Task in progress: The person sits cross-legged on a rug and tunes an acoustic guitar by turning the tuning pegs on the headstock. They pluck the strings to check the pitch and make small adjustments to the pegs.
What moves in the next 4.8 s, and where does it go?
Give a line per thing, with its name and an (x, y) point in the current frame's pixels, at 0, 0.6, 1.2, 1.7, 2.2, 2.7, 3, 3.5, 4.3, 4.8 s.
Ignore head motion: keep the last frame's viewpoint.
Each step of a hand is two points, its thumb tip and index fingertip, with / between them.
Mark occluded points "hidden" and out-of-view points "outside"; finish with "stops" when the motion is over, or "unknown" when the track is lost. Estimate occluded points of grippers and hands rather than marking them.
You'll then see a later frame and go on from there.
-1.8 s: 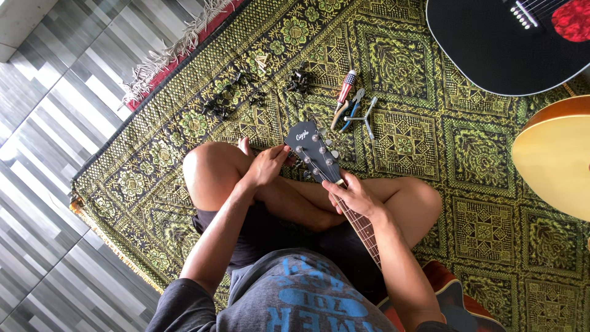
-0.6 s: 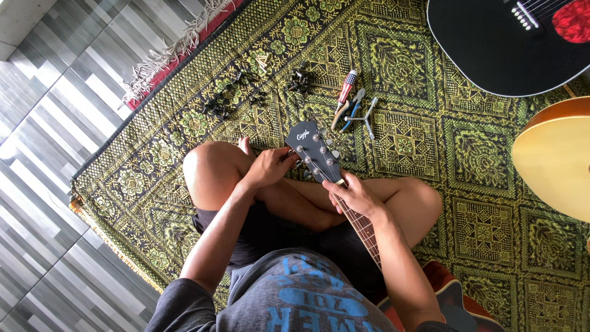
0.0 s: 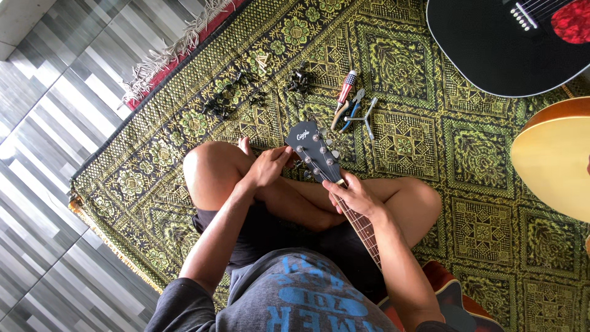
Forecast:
left hand: (290, 147)/(293, 165) (298, 152)/(292, 158) (295, 156)/(289, 155) (291, 146)/(295, 157) (291, 146)/(295, 157) (290, 145)/(290, 149) (293, 147)/(294, 160) (294, 157)/(288, 154) (296, 152)/(289, 153) (301, 157)/(287, 155)

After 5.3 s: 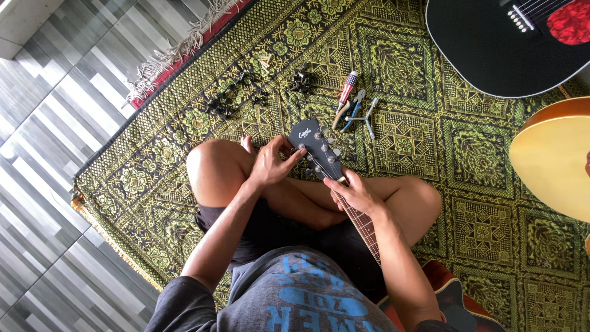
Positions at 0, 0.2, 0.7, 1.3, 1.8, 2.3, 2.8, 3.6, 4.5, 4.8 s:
red sunburst acoustic guitar: (372, 242) (371, 241) (372, 241) (373, 243) (373, 243) (373, 243) (372, 243) (372, 242) (378, 244) (386, 250)
left hand: (305, 153)/(291, 152) (305, 151)/(291, 151) (302, 149)/(292, 154) (303, 148)/(295, 154) (286, 136)/(291, 162) (293, 145)/(292, 164) (292, 143)/(295, 161) (295, 151)/(290, 152) (297, 149)/(294, 150) (303, 145)/(305, 148)
right hand: (327, 181)/(328, 177) (327, 182)/(328, 180) (327, 181)/(328, 180) (328, 181)/(329, 178) (327, 183)/(327, 175) (327, 183)/(327, 175) (327, 182)/(326, 175) (327, 182)/(331, 174) (348, 217)/(363, 202) (358, 221)/(368, 208)

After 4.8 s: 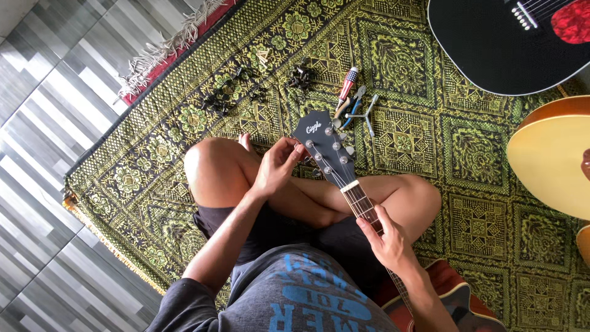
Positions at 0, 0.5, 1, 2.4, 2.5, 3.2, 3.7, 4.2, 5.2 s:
red sunburst acoustic guitar: (387, 253) (412, 267) (404, 257) (391, 249) stops
left hand: (304, 147)/(305, 150) (316, 162)/(314, 155) (309, 152)/(312, 156) (289, 140)/(290, 139) (291, 140)/(289, 137) (280, 135)/(291, 140) (284, 138)/(289, 139) (286, 139)/(284, 133) (281, 134)/(288, 141)
right hand: (358, 223)/(368, 209) (378, 228)/(381, 209) (359, 204)/(365, 176) (344, 199)/(364, 181) (345, 197)/(365, 179) stops

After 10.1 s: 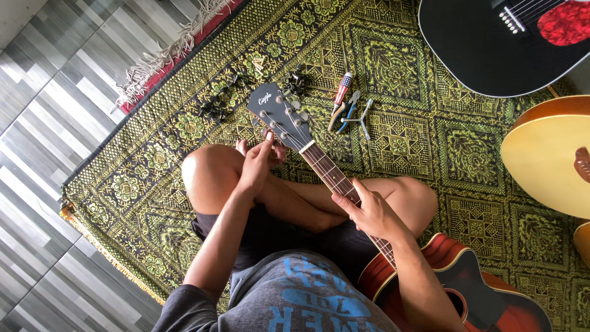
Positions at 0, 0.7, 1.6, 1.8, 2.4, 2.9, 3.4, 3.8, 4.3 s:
left hand: (269, 134)/(282, 151) (280, 143)/(275, 142) (272, 135)/(283, 151) (272, 134)/(282, 151) (273, 134)/(283, 150) (279, 139)/(278, 143) (269, 133)/(279, 148) (269, 132)/(282, 151) (277, 138)/(280, 147)

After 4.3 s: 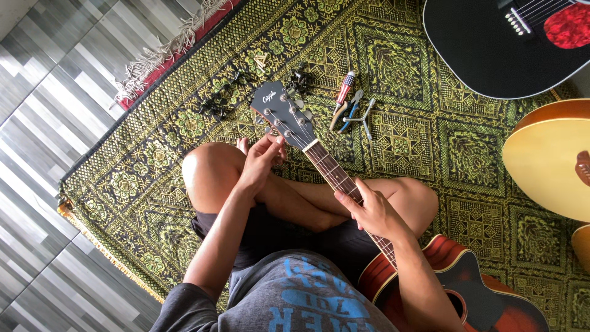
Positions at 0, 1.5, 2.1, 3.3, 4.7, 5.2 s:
left hand: (280, 138)/(282, 146) (273, 134)/(288, 152) (281, 138)/(283, 146) (269, 132)/(283, 149) stops

